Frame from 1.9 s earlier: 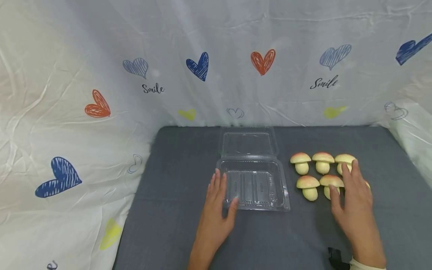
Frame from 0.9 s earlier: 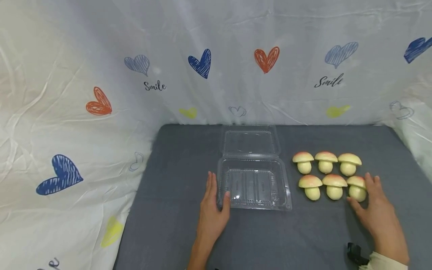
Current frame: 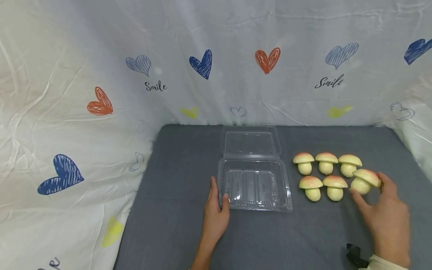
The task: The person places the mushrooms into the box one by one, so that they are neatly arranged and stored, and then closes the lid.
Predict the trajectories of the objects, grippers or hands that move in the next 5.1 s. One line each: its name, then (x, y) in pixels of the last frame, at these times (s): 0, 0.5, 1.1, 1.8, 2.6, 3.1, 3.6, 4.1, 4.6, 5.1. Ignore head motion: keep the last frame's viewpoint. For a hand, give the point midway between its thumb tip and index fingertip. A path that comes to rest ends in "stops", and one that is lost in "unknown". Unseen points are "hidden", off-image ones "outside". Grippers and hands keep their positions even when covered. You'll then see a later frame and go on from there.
yellow mushroom with reddish cap: (364, 181) (330, 168) (281, 170) (252, 174) (241, 173) (236, 174) stops
right hand: (368, 182) (332, 172) (282, 174) (253, 176) (241, 175) (236, 176) (234, 176) stops

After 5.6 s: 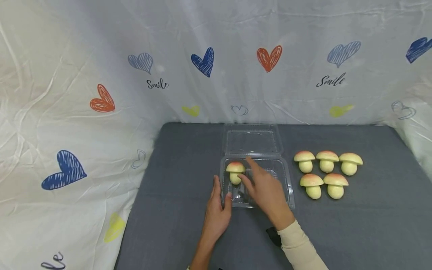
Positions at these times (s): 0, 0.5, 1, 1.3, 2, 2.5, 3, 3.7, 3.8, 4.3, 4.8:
yellow mushroom with reddish cap: (335, 184) (335, 184) (335, 184) (335, 184) (335, 184) (335, 184) (335, 184) (336, 184) (336, 184) (339, 181) (328, 174)
right hand: (242, 167) (260, 158) (287, 154) (308, 157) (339, 170) (339, 181) (336, 183) (337, 183) (337, 183) (340, 181) (331, 175)

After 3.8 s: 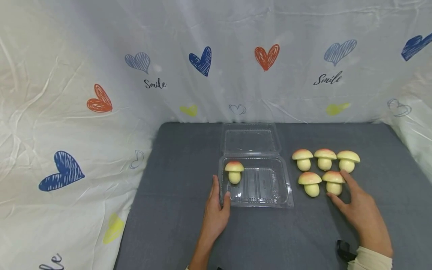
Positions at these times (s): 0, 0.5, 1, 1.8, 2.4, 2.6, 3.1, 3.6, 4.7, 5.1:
yellow mushroom with reddish cap: (334, 181) (337, 178) (326, 172) (301, 166) (279, 168) (274, 168) (264, 170) (257, 170) (254, 171) (253, 171)
right hand: (335, 181) (338, 178) (329, 173) (304, 169) (280, 170) (275, 171) (265, 172) (258, 172) (253, 174) (253, 174)

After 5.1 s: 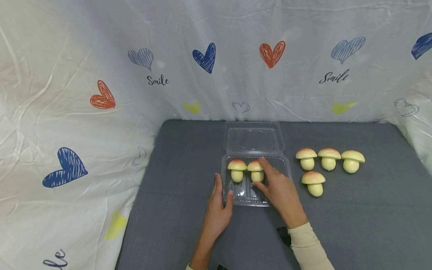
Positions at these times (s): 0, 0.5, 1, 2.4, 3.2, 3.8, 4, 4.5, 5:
right hand: (256, 173) (254, 173) (254, 173) (265, 168) (297, 161) (311, 169) (313, 171) (312, 180) (313, 181)

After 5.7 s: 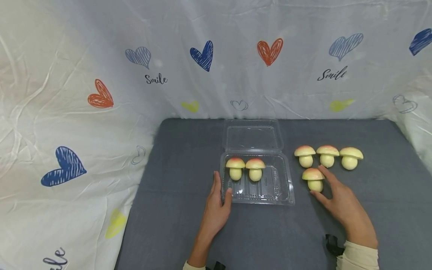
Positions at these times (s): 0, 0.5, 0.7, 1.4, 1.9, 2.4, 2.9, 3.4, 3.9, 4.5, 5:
yellow mushroom with reddish cap: (314, 178) (314, 179) (313, 178) (310, 175) (305, 172) (297, 170) (288, 170) (282, 169) (277, 169) (274, 167) (272, 166)
right hand: (314, 179) (315, 180) (316, 179) (312, 176) (307, 174) (298, 172) (290, 173) (283, 172) (277, 172) (274, 170) (272, 169)

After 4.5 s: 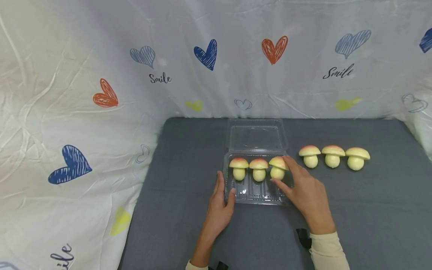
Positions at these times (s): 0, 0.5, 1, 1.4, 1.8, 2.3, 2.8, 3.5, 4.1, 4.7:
right hand: (278, 170) (276, 169) (273, 168) (272, 169) (272, 169) (273, 169) (273, 168) (286, 161) (314, 155) (341, 155)

